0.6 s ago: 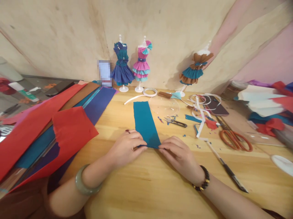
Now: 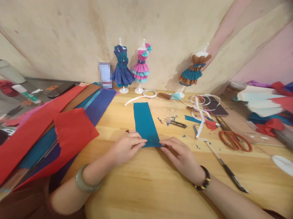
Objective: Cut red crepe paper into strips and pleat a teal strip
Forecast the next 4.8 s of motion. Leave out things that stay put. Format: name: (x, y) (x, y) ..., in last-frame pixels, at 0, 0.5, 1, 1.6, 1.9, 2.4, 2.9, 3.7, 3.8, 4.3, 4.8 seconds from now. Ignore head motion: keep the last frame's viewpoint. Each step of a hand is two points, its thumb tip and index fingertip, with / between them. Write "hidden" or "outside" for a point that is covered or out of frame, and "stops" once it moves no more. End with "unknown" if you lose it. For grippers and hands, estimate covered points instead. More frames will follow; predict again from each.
left hand: (144, 143)/(149, 143) (140, 141)/(147, 145) (145, 144)/(147, 143) (144, 143)/(147, 142) (145, 141)/(147, 142) (148, 147)/(151, 143) (150, 148)/(152, 148) (150, 151)/(152, 155) (151, 151)/(153, 155) (150, 150)/(152, 151) (148, 147)/(148, 150)
right hand: (163, 147)/(158, 144) (165, 147)/(158, 149) (161, 146)/(161, 145) (162, 146)/(161, 144) (162, 146)/(161, 144) (162, 146)/(160, 146) (157, 151)/(154, 145) (155, 155)/(150, 146) (155, 154)/(150, 150) (158, 152)/(152, 151) (159, 150)/(155, 149)

